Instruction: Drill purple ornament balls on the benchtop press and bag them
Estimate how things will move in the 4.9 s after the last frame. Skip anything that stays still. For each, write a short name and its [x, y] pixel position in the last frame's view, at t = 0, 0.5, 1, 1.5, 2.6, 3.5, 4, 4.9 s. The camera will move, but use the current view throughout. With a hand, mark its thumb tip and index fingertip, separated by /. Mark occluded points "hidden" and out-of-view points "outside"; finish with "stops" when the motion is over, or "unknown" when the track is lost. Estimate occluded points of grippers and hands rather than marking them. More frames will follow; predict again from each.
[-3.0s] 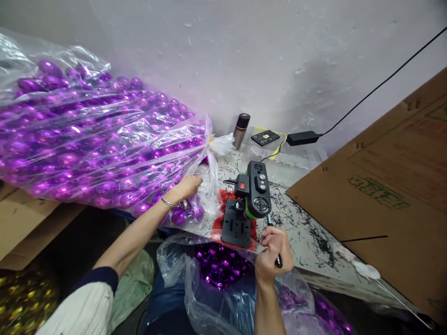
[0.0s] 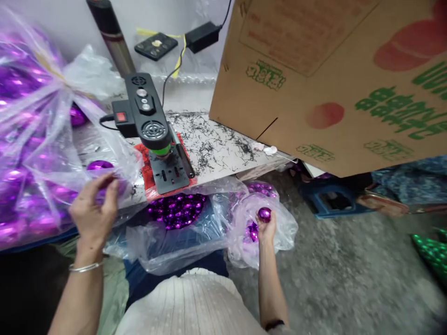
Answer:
black drill press lever: [186, 162] [186, 162] [186, 162] [186, 162] [186, 162] [194, 183] [196, 184] [196, 180]
purple ornament ball: [100, 169] [100, 169] [60, 141] outside [161, 167] [162, 168] [163, 168] [173, 199]
left hand: [116, 182]/[113, 174] [95, 177]/[93, 172] [110, 160]/[101, 146] [80, 143]/[89, 145] [181, 177]/[169, 165] [184, 177]/[171, 164] [184, 178]/[172, 163] [189, 218]/[182, 196]

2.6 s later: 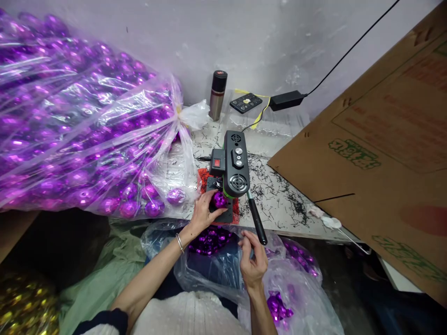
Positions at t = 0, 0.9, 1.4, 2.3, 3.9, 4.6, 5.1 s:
black drill press lever: [257, 221] [246, 231] [246, 231] [251, 231] [249, 231] [263, 225] [259, 229]
purple ornament ball: [220, 200] [220, 201] [220, 200] [218, 232] hidden hidden hidden
purple ornament ball: hidden hidden hidden hidden hidden [211, 197] [221, 201]
left hand: [224, 207]/[218, 191] [227, 209]/[220, 192] [227, 210]/[221, 192] [220, 253]/[222, 229] unknown
right hand: [246, 241]/[241, 232] [245, 221]/[235, 225] [244, 222]/[234, 226] [249, 214]/[236, 226] [246, 216]/[235, 226] [257, 203]/[243, 216] [253, 209]/[241, 220]

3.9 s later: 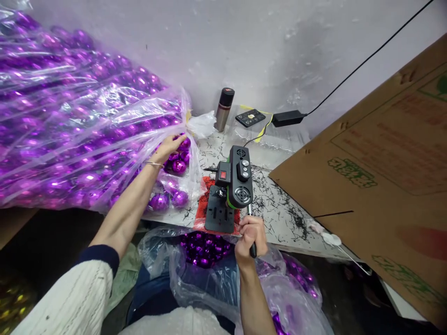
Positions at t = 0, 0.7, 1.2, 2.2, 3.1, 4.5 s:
black drill press lever: [252, 242] [267, 236] [263, 241] [249, 244] [258, 244] [259, 240]
purple ornament ball: hidden [213, 205] [223, 210] [224, 212] [217, 235] hidden
right hand: [249, 227]/[238, 236] [262, 214]/[247, 227] [258, 220]/[244, 231] [249, 233]/[235, 234] [256, 223]/[243, 235] [255, 221]/[243, 233]

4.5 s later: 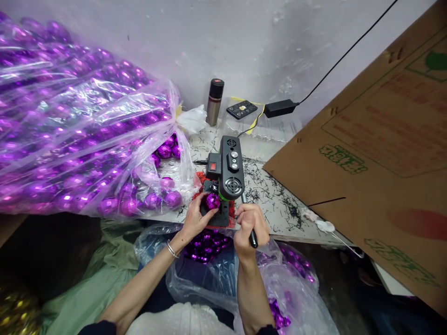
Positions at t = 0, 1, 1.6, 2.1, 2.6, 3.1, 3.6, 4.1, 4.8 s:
black drill press lever: [251, 232] [241, 235] [245, 236] [246, 233] [245, 233] [246, 233] [246, 234] [242, 234] [236, 235]
purple ornament ball: [212, 202] [218, 204] [217, 205] [223, 220] [223, 220] hidden hidden hidden hidden
purple ornament ball: hidden hidden hidden hidden hidden [202, 196] [217, 203] stops
left hand: [215, 208]/[208, 195] [222, 213]/[215, 197] [223, 212]/[217, 196] [177, 156]/[180, 153] unknown
right hand: [246, 213]/[235, 225] [242, 225]/[228, 227] [245, 219]/[232, 228] [244, 219]/[231, 228] [242, 218]/[230, 227] [242, 217]/[231, 226] [243, 219]/[231, 226] [242, 223]/[228, 227] [239, 224]/[227, 227]

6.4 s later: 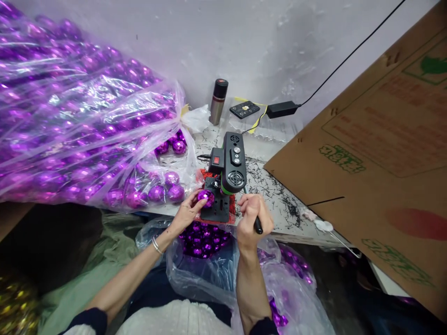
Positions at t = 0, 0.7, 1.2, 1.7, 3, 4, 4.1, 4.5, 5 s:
black drill press lever: [256, 221] [251, 224] [251, 225] [252, 224] [242, 227] [238, 226] [247, 226] stops
purple ornament ball: [205, 198] [216, 199] [215, 196] [212, 196] [220, 200] [219, 200] [219, 202] [213, 223] hidden
left hand: [207, 197]/[206, 191] [219, 206]/[216, 191] [217, 204]/[213, 189] [210, 201]/[209, 188] [222, 210]/[219, 192] [222, 208]/[220, 192] [223, 209]/[221, 192] [202, 197]/[204, 185] [187, 142]/[182, 142]
right hand: [251, 199]/[239, 213] [248, 205]/[235, 215] [248, 206]/[235, 217] [249, 205]/[235, 217] [243, 216]/[229, 221] [238, 217]/[228, 221] [247, 210]/[234, 219] [243, 212]/[231, 220] [243, 211]/[231, 219]

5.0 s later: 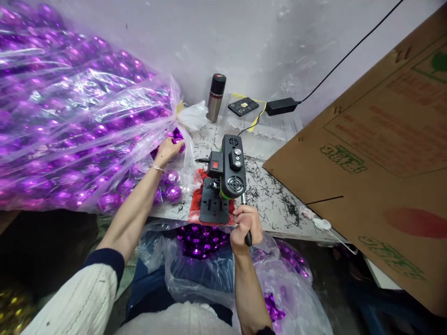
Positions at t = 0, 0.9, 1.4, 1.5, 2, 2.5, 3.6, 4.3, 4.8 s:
black drill press lever: [247, 232] [252, 231] [243, 232] [243, 232] [242, 232] [250, 232] [250, 232] [258, 228] [253, 229]
purple ornament ball: [179, 145] [212, 197] [217, 202] [217, 201] [218, 202] [218, 203] hidden hidden hidden
purple ornament ball: hidden hidden hidden hidden hidden hidden [176, 155] [213, 199] [217, 201]
left hand: [183, 141]/[178, 141] [215, 203]/[209, 190] [220, 210]/[215, 193] [220, 209]/[215, 194] [219, 209]/[215, 194] [220, 212]/[216, 195] [176, 153]/[174, 147] [216, 207]/[211, 191] [221, 211]/[217, 193]
right hand: [244, 216]/[231, 223] [249, 211]/[235, 223] [244, 219]/[229, 224] [244, 220]/[229, 224] [243, 222]/[229, 224] [248, 214]/[235, 224] [248, 213]/[234, 223] [253, 206]/[240, 220] [249, 211]/[235, 221]

